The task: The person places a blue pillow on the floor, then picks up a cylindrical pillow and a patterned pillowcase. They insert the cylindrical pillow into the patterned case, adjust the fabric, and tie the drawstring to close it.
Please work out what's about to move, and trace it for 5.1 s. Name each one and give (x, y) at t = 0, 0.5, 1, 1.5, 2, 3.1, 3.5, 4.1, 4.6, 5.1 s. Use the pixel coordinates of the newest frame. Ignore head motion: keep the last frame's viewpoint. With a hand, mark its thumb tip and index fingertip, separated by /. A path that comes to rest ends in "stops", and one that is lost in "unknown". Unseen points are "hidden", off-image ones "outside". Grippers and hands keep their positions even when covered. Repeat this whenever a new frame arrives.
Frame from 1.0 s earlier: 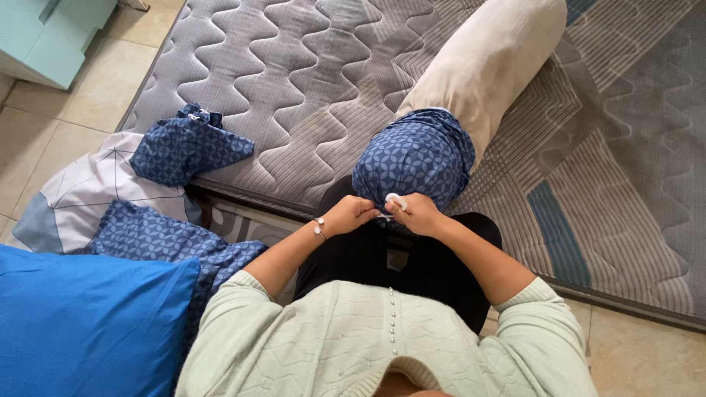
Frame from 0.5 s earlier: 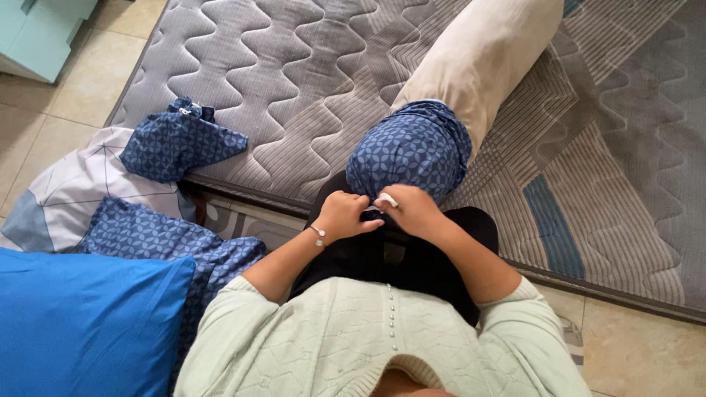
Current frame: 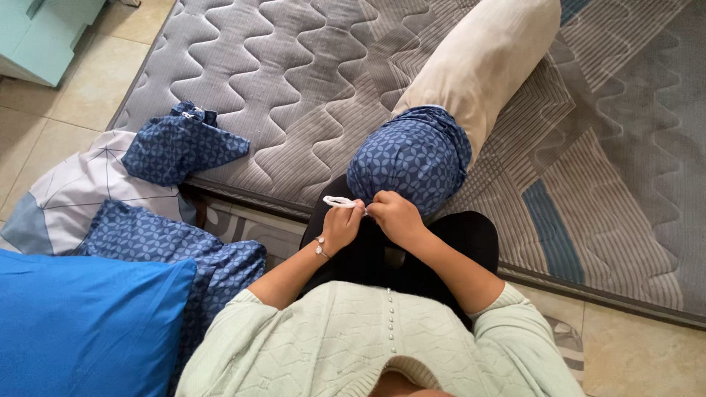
left hand: (361, 204)/(363, 211) (364, 222)/(364, 213) (370, 222)/(367, 221) (363, 225)/(365, 220) (372, 210)/(374, 207) (378, 214)/(374, 210) (377, 210)/(378, 207) (374, 213)/(372, 212) (362, 205)/(364, 203) (370, 217)/(367, 211)
right hand: (371, 212)/(371, 211) (372, 208)/(374, 206) (374, 223)/(369, 214) (376, 214)/(373, 209) (376, 215)/(374, 213) (381, 217)/(381, 210) (385, 215)/(384, 208) (384, 217)/(384, 214) (388, 226)/(392, 227) (377, 223)/(385, 226)

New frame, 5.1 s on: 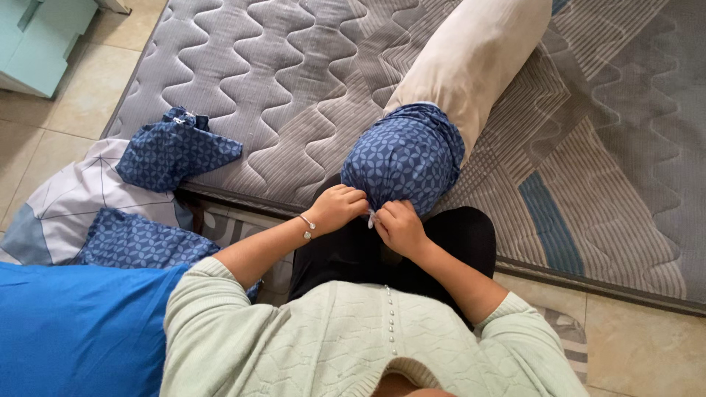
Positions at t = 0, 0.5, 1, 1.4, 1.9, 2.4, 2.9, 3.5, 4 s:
beige cylindrical bolster pillow: (469, 67) (469, 67) (466, 69) (466, 63) (449, 40) (349, 62) (358, 74) (340, 92) (337, 93)
blue patterned drawstring pillowcase: (403, 157) (403, 158) (403, 165) (412, 156) (428, 127) (437, 141) (435, 172) (439, 194) (435, 185)
left hand: (365, 213)/(362, 208) (357, 208)/(359, 204) (378, 117)/(380, 113) (411, 119)/(409, 112) (381, 100)/(386, 96) (359, 98)/(342, 112) (358, 131)/(349, 127) (418, 151)/(404, 139) (405, 129)/(400, 123)
right hand: (373, 219)/(381, 222) (379, 225)/(387, 230) (418, 209)/(419, 211) (415, 190)/(387, 196) (434, 174)/(445, 150) (488, 196)/(496, 148) (477, 223)/(485, 191) (473, 239)/(467, 219) (462, 229)/(455, 225)

